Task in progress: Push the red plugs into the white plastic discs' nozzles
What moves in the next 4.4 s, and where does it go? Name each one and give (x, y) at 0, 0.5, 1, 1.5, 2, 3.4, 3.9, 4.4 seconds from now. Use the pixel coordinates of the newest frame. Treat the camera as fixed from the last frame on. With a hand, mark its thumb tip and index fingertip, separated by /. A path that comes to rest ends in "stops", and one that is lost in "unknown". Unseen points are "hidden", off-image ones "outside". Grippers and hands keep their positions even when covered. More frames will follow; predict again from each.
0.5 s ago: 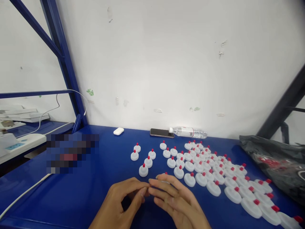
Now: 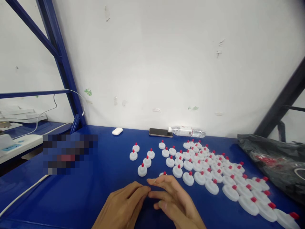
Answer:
left hand: (141, 196)/(153, 196) (135, 184)/(139, 187) (139, 184)/(137, 201) (144, 193)/(150, 195) (143, 192)/(148, 201) (143, 190)/(145, 202) (145, 189)/(152, 191) (142, 200)/(151, 196)
right hand: (159, 198)/(156, 184) (169, 186)/(165, 177) (168, 187)/(165, 178) (163, 192)/(163, 188) (160, 192)/(161, 194) (158, 199)/(155, 209) (153, 205)/(149, 211) (151, 212)/(142, 197)

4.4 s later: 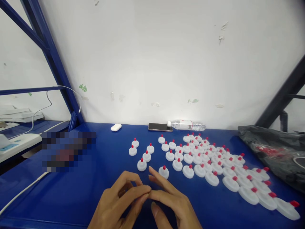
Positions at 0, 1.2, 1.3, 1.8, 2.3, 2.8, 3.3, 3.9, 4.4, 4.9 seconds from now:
left hand: (141, 195)/(150, 191) (139, 203)/(149, 196) (138, 201)/(147, 193) (137, 199)/(149, 194) (138, 191)/(146, 196) (139, 190)/(141, 201) (142, 200)/(152, 196) (139, 209)/(145, 195) (137, 194)/(144, 198) (141, 193)/(141, 209)
right hand: (150, 206)/(141, 192) (160, 207)/(143, 198) (160, 208)/(143, 199) (159, 208)/(143, 198) (159, 208)/(142, 198) (158, 207)/(141, 197) (159, 210)/(143, 203) (160, 210)/(142, 199) (160, 211)/(141, 194) (155, 213)/(141, 196)

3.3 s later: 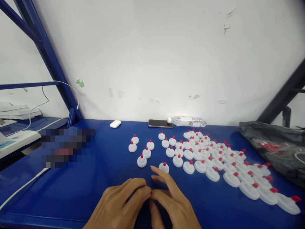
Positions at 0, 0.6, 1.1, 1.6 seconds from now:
left hand: (142, 197)/(151, 192) (138, 205)/(145, 191) (136, 191)/(144, 195) (141, 189)/(141, 205)
right hand: (159, 205)/(143, 199) (160, 206)/(142, 195) (160, 206)/(141, 190) (155, 208)/(141, 192)

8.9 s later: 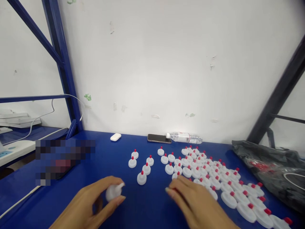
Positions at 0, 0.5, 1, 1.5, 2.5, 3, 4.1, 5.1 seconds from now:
white plastic disc with nozzle: (132, 163) (132, 163) (149, 146) (165, 163) (173, 167) (176, 168) (164, 160) (126, 143)
small red plug: hidden (158, 184) (142, 190) stops
small red plug: (132, 158) (132, 158) hidden hidden hidden hidden (166, 157) hidden
right hand: (176, 186)/(176, 198) (159, 177)/(157, 178) (161, 159)/(161, 149) (163, 162)/(163, 159) (164, 169)/(179, 187) (168, 173)/(181, 184) (164, 159)/(174, 168) (196, 139)/(206, 156)

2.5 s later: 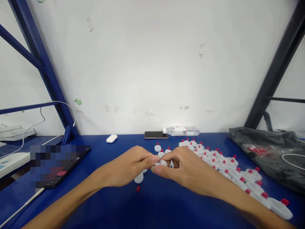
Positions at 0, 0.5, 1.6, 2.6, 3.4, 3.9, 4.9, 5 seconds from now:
white plastic disc with nozzle: (161, 163) (163, 165) (154, 157) (112, 145) (121, 163) stops
white plastic disc with nozzle: (131, 154) (131, 154) (131, 154) (131, 154) (131, 154) (127, 148) (125, 140) (125, 144)
small red plug: hidden hidden (159, 153) hidden (149, 183) stops
left hand: (160, 156)/(147, 176) (162, 162)/(142, 170) (158, 162)/(159, 155) (122, 146)/(119, 155) (126, 164)/(127, 159) (129, 149)/(128, 145) (130, 141)/(128, 142) (129, 144)/(128, 143)
right hand: (154, 167)/(170, 183) (159, 170)/(173, 179) (156, 155)/(167, 163) (186, 131)/(197, 148) (141, 148)/(149, 155) (119, 133)/(122, 133) (155, 158)/(167, 166) (152, 171)/(162, 174)

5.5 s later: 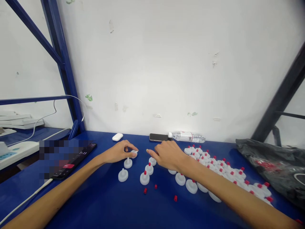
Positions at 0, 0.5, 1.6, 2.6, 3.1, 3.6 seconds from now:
white plastic disc with red plug: (152, 161) (142, 147) (141, 151) (144, 144) (146, 146) (143, 143)
left hand: (137, 154)/(137, 150) (147, 152)/(147, 144) (147, 151)/(147, 161) (147, 148)/(148, 144) (153, 148)/(148, 154) (148, 146)/(145, 153)
right hand: (149, 150)/(161, 158) (147, 140)/(152, 151) (145, 138)/(147, 160) (148, 135)/(154, 151) (149, 138)/(160, 151) (148, 136)/(155, 150)

